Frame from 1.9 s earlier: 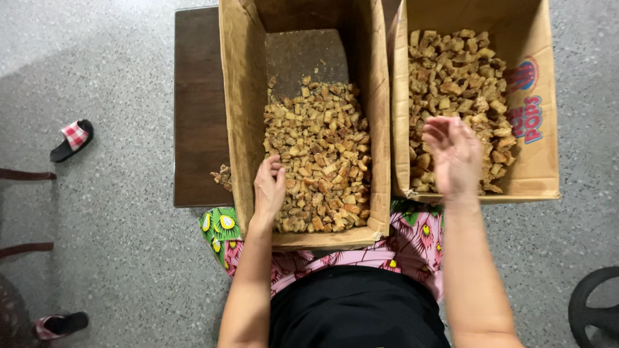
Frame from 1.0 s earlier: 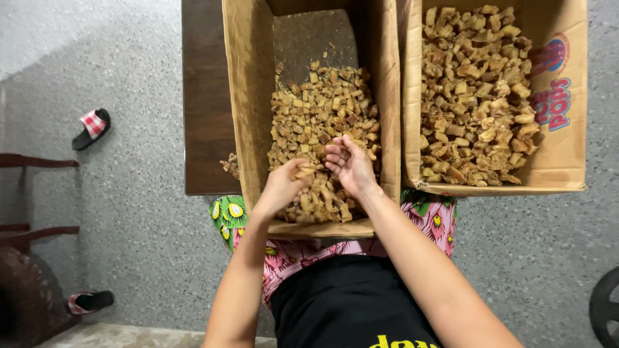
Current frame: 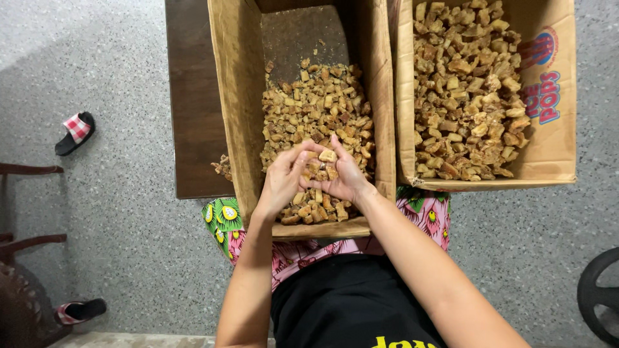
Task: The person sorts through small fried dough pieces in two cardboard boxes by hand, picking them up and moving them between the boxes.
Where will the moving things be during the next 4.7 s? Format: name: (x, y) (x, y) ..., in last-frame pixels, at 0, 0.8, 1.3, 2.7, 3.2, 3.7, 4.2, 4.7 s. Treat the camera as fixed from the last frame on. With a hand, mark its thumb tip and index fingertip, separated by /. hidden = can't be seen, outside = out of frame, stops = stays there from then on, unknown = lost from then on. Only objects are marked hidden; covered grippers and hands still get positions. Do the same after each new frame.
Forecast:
handful of fried dough pieces: (321, 165) (320, 169) (344, 154) (333, 161) (327, 162) (340, 158) (507, 95) hidden
left hand: (303, 153)/(310, 141) (291, 129)/(312, 128) (299, 162)/(291, 148) (322, 168)/(332, 138) (288, 161)/(299, 132) (277, 158)/(277, 149) (279, 159)/(276, 146) (283, 159)/(283, 149)
right hand: (335, 136)/(302, 144) (331, 137)/(301, 151) (346, 138)/(340, 132) (345, 135)/(317, 146) (343, 135)/(314, 140) (359, 129)/(330, 138) (545, 65)/(522, 82) (536, 28)/(523, 39)

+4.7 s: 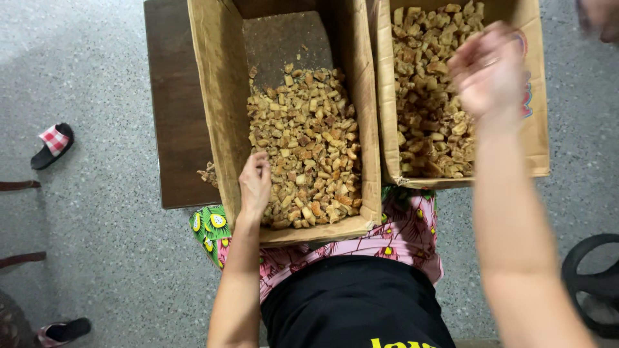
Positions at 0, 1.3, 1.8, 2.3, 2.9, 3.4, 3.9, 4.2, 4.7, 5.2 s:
handful of fried dough pieces: hidden hidden (281, 176) (289, 173) (295, 166) (297, 162) (298, 154) (300, 161) (301, 176) (307, 170)
left hand: (265, 165)/(264, 154) (298, 199)/(308, 182) (280, 177)/(289, 172) (267, 188)/(267, 183) (279, 181)/(276, 175) (301, 198)/(304, 187) (304, 171)/(304, 161) (285, 166)/(289, 155) (281, 168)/(286, 162) (268, 170)/(265, 151)
right hand: (494, 28)/(484, 39) (311, 148)/(313, 142) (284, 154)/(263, 167) (300, 145)/(266, 152) (315, 140)/(280, 146) (325, 136)/(286, 140) (318, 135)/(283, 142) (309, 144)/(289, 150) (303, 160)/(294, 166) (320, 145)/(296, 152)

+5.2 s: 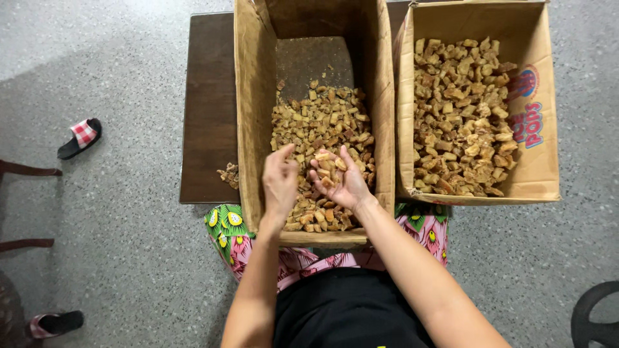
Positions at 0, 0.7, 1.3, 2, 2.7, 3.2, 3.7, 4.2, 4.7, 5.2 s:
handful of fried dough pieces: (329, 168) (454, 116) hidden hidden hidden hidden hidden hidden hidden hidden
handful of fried dough pieces: hidden hidden hidden (325, 177) (356, 169) (349, 162) (324, 171) (316, 181) (325, 181) (324, 179)
left hand: (293, 163)/(292, 145) (310, 185)/(287, 157) (312, 193)/(289, 164) (321, 157)/(329, 153) (292, 151)/(293, 147) (296, 157)/(300, 159) (294, 167)/(304, 171) (297, 176)/(297, 166) (300, 174)/(303, 166) (300, 177)/(302, 169)
right hand: (344, 146)/(321, 150) (474, 97)/(466, 90) (342, 147)/(341, 143) (347, 142)/(320, 149) (367, 148)/(355, 154) (364, 143)/(348, 144) (333, 147)/(312, 154) (319, 165)/(308, 166) (315, 172)/(314, 166) (330, 160)/(312, 155)

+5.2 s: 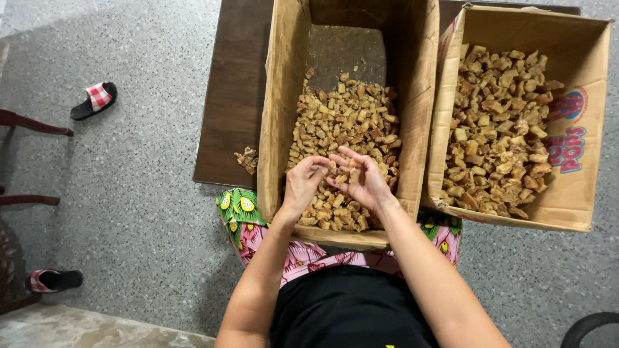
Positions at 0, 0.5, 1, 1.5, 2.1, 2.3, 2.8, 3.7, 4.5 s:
handful of fried dough pieces: (348, 174) (373, 159) (383, 159) (376, 157) (373, 158) (370, 159) (350, 177) (343, 172) (347, 172)
left hand: (326, 169)/(329, 162) (321, 151)/(322, 140) (340, 220)/(343, 181) (314, 196)/(321, 178) (314, 181)/(317, 171) (325, 183)/(323, 177) (326, 162)/(329, 160) (327, 158)/(326, 159) (316, 151)/(332, 150)
right hand: (357, 156)/(338, 148) (397, 142)/(367, 140) (412, 144)/(385, 140) (402, 141)/(376, 138) (394, 141)/(374, 137) (382, 144)/(373, 137) (342, 161)/(336, 153) (334, 171)/(332, 162) (344, 161)/(336, 151)

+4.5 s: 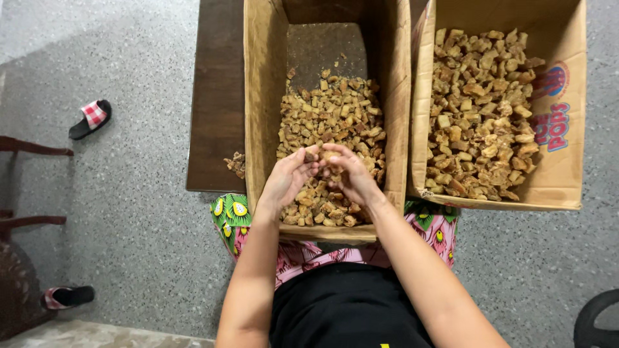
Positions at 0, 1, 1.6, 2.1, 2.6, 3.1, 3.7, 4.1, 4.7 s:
handful of fried dough pieces: (334, 169) (350, 164) (361, 158) (359, 160) (355, 159) (355, 160) (350, 164) stops
small dark fried scrap: (309, 158) (221, 180) (227, 174) stops
small brown fried scrap: hidden hidden hidden hidden hidden hidden (318, 179) (310, 169) (216, 161)
left hand: (301, 151)/(317, 149) (230, 162)/(228, 164) (306, 171)/(311, 175) (315, 196)/(312, 195) (322, 183)/(329, 183) (333, 214)/(345, 209) (321, 163)/(325, 167) (307, 157)/(316, 148) (219, 160)/(221, 152)
right hand: (329, 158)/(321, 149) (357, 140)/(345, 150) (374, 136)/(356, 142) (373, 137)/(356, 143) (368, 137)/(351, 143) (366, 136)/(351, 143) (363, 137)/(343, 148) stops

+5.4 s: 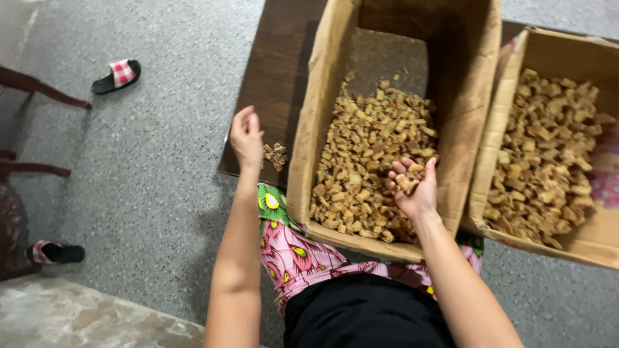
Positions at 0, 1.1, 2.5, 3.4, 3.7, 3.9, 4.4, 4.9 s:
left hand: (253, 119)/(251, 111) (387, 180)/(378, 162) (404, 137)/(411, 137) (407, 197)/(402, 175) (392, 193)/(385, 176) (373, 179)/(384, 171) (408, 192)/(422, 185) (355, 149)/(355, 135)
right hand: (436, 159)/(407, 161) (442, 160)/(411, 151) (426, 158)/(395, 150) (430, 159)/(403, 152) (432, 160)/(408, 152) (431, 158)/(409, 152) (430, 159)/(402, 152) (430, 157)/(408, 151)

